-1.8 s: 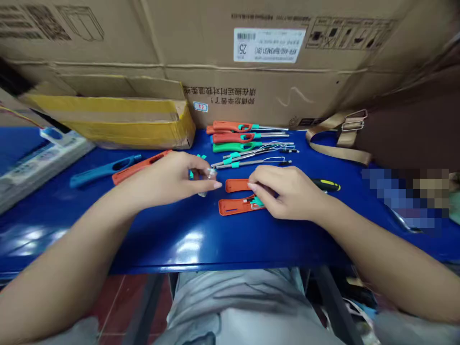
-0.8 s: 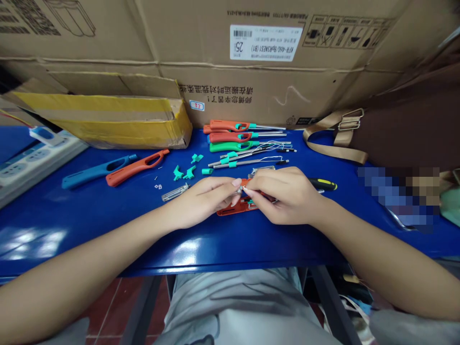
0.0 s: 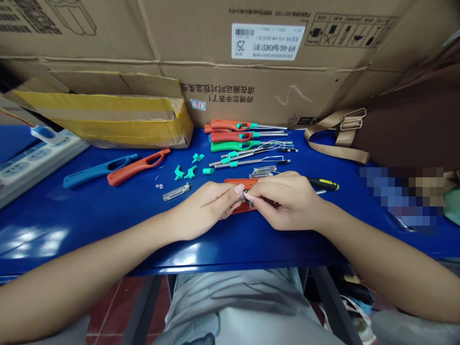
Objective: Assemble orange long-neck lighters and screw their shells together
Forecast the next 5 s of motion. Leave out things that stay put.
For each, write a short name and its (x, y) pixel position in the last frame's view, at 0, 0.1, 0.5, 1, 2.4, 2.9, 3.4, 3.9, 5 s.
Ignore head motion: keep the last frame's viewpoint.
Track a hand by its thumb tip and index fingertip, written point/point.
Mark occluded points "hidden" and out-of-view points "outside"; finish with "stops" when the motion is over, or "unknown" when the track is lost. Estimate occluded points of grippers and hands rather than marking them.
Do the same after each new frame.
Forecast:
left hand: (248, 187)/(229, 213) (248, 187)/(229, 212) (249, 191)/(227, 215) (249, 189)/(228, 214) (247, 184)/(229, 209) (248, 188)/(225, 212) (245, 179)/(227, 204) (246, 178)/(228, 203) (251, 188)/(226, 211)
right hand: (253, 196)/(257, 208) (252, 196)/(256, 208) (250, 197)/(256, 210) (252, 197)/(258, 210) (249, 194)/(251, 204) (248, 198)/(252, 209) (247, 191)/(246, 197) (247, 191)/(248, 197) (249, 198)/(256, 210)

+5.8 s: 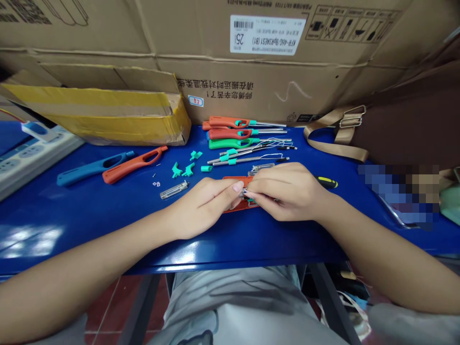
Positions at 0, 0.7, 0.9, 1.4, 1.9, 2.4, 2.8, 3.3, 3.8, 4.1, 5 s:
clear gas tank with white valve: (241, 193) (241, 192) (237, 196) (230, 205) stops
left hand: (246, 183)/(232, 209) (242, 194)/(244, 200) (241, 201)/(243, 200) (239, 211)/(239, 207) stops
right hand: (252, 196)/(252, 198) (252, 192)/(251, 192) (253, 196)/(250, 193) (264, 208)/(268, 206) (258, 204)/(258, 210) (259, 204)/(256, 206) (258, 207)/(260, 207) (258, 206)/(256, 211) stops

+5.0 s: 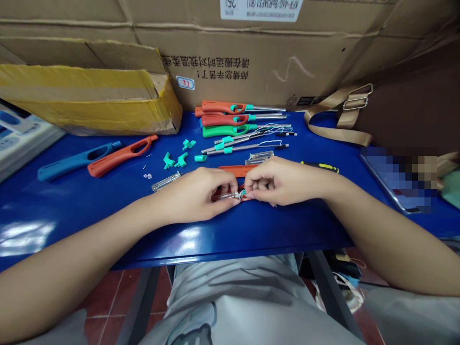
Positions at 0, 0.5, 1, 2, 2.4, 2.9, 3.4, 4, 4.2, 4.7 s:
clear gas tank with white valve: (228, 196) (228, 196) (228, 196) (228, 197) (229, 197) (225, 196) (224, 194) (219, 192) (218, 192) (216, 196)
left hand: (235, 202)/(234, 200) (236, 201)/(233, 201) (236, 202)/(235, 201) (236, 203)/(235, 202) (237, 202)/(236, 201) (232, 203)/(231, 199) (233, 199)/(234, 197) (223, 199)/(223, 195) (224, 197)/(222, 195) (209, 191)/(211, 190)
right hand: (255, 196)/(253, 201) (251, 196)/(253, 201) (250, 197)/(249, 201) (249, 197)/(247, 201) (248, 197)/(248, 201) (249, 194)/(248, 198) (248, 192)/(247, 198) (245, 192)/(246, 196) (245, 190)/(243, 194) (236, 192)/(233, 188)

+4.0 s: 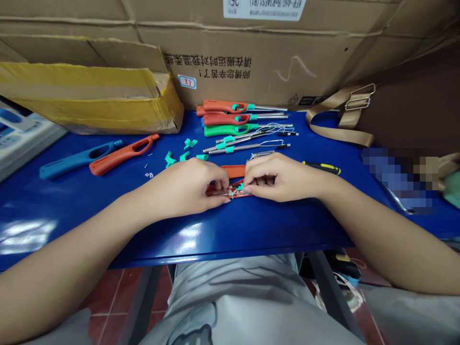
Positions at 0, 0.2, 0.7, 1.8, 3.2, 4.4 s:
orange cover shell half: (239, 171) (239, 171) (239, 171) (239, 171) (248, 171) (244, 181)
left hand: (225, 198)/(225, 194) (226, 197)/(224, 194) (211, 191)/(213, 189) (233, 197)/(242, 192) (222, 198)/(220, 198) (229, 168)/(232, 171)
right hand: (247, 191)/(248, 195) (247, 189)/(244, 193) (237, 191)/(235, 188) (261, 188)/(270, 187) (262, 179)/(258, 180) (247, 169)/(250, 171)

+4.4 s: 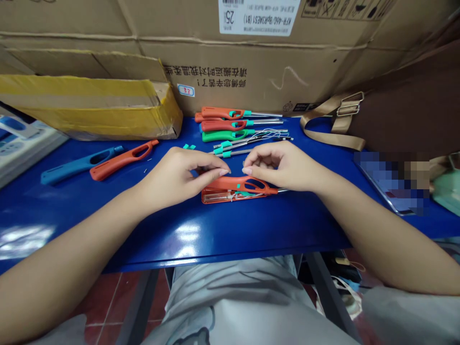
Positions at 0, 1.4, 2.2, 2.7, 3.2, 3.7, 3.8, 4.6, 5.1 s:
orange lighter body with metal neck: (239, 196) (239, 197) (240, 196) (240, 196) (240, 191) (242, 192) (241, 192) (241, 180) (239, 181)
orange cover shell half: (239, 185) (237, 191) (238, 192) (238, 191) (239, 186) (241, 188) (239, 187) (239, 175) (237, 176)
left hand: (225, 173)/(228, 175) (221, 201)/(223, 191) (223, 202)/(223, 191) (223, 201)/(224, 192) (223, 196)/(222, 190) (230, 197)/(222, 196) (228, 197)/(222, 197) (234, 176)/(229, 185) (230, 168)/(235, 176)
right hand: (242, 174)/(246, 175) (243, 199)/(241, 190) (244, 200)/(244, 191) (244, 201)/(244, 191) (248, 196)/(243, 190) (245, 195)/(245, 194) (246, 195)/(244, 194) (253, 174)/(254, 178) (240, 189)/(240, 177)

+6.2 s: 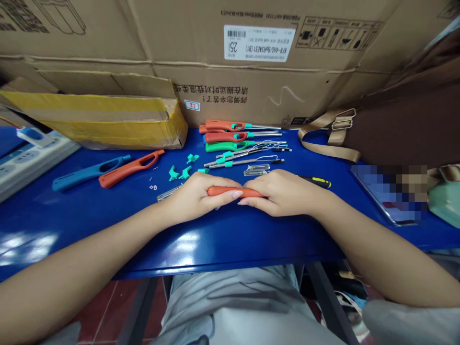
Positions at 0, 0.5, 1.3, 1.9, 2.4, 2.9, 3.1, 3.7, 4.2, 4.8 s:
orange lighter body with metal neck: (244, 195) (243, 193) (237, 199) (225, 201) (224, 195) (224, 195) (224, 195) (224, 195) (224, 193) (221, 196)
orange cover shell half: (243, 191) (241, 188) (235, 194) (223, 196) (221, 191) stops
teal plastic collar: (203, 171) (203, 171) (203, 171) (203, 171) (203, 171) (203, 171) (203, 171) (234, 181) (239, 187) (266, 171)
left hand: (240, 195)/(245, 195) (236, 194)/(230, 203) (233, 204)/(217, 209) (218, 207)/(201, 206) (186, 175)/(189, 168) unknown
right hand: (241, 203)/(256, 203) (252, 202)/(266, 203) (270, 210)/(281, 209) (282, 203)/(296, 199) (271, 187)/(297, 192) (267, 187)/(288, 191) (267, 187)/(286, 191) (242, 187)/(239, 179) (239, 195)/(240, 188) (260, 181)/(267, 176)

